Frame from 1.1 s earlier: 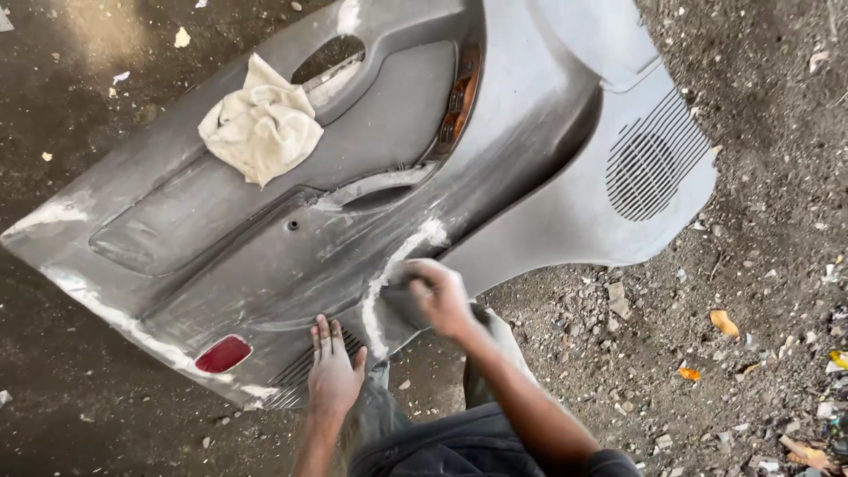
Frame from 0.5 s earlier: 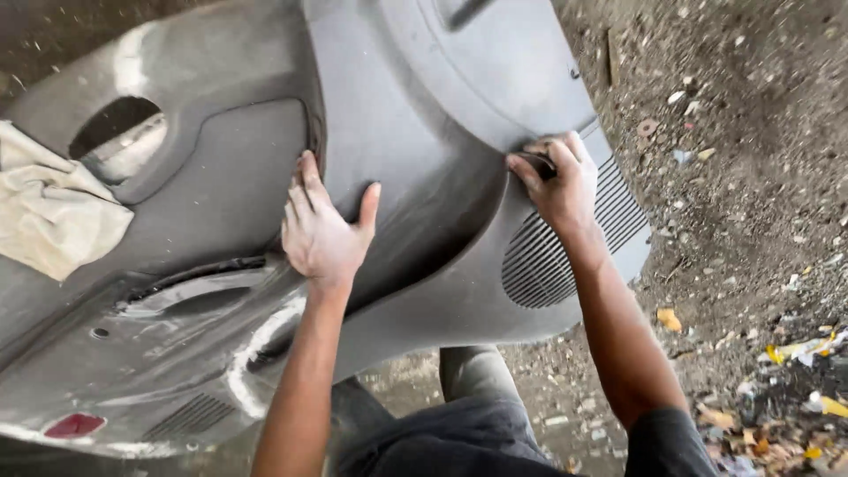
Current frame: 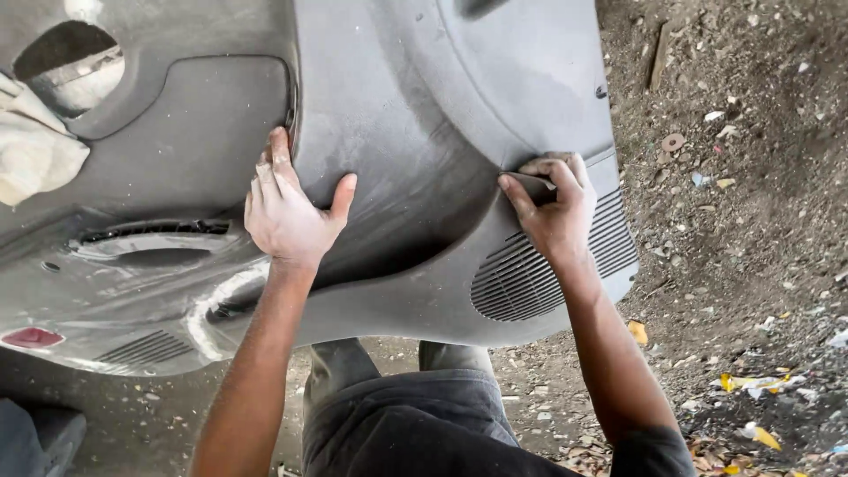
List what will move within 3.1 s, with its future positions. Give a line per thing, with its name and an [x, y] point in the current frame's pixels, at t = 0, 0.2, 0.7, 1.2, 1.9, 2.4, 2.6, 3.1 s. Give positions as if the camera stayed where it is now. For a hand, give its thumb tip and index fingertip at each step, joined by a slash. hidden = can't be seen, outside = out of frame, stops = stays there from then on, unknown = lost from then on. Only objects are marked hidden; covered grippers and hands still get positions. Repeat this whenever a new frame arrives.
dark gray sandpaper piece: [533, 188] [524, 180] [527, 149] [598, 113] [527, 192] [284, 391] [215, 393] [165, 434]
left hand: [351, 169]/[273, 126] [352, 170]/[273, 129] [351, 165]/[272, 123] [351, 163]/[271, 120] [328, 188]/[244, 144] [261, 422]/[275, 387] [217, 416]/[230, 407] [192, 439]/[192, 430]
right hand: [498, 177]/[524, 165] [488, 170]/[515, 157] [495, 145]/[526, 135] [580, 89]/[609, 92] [502, 178]/[534, 174] [290, 381]/[297, 367] [221, 387]/[225, 352] [147, 469]/[133, 450]

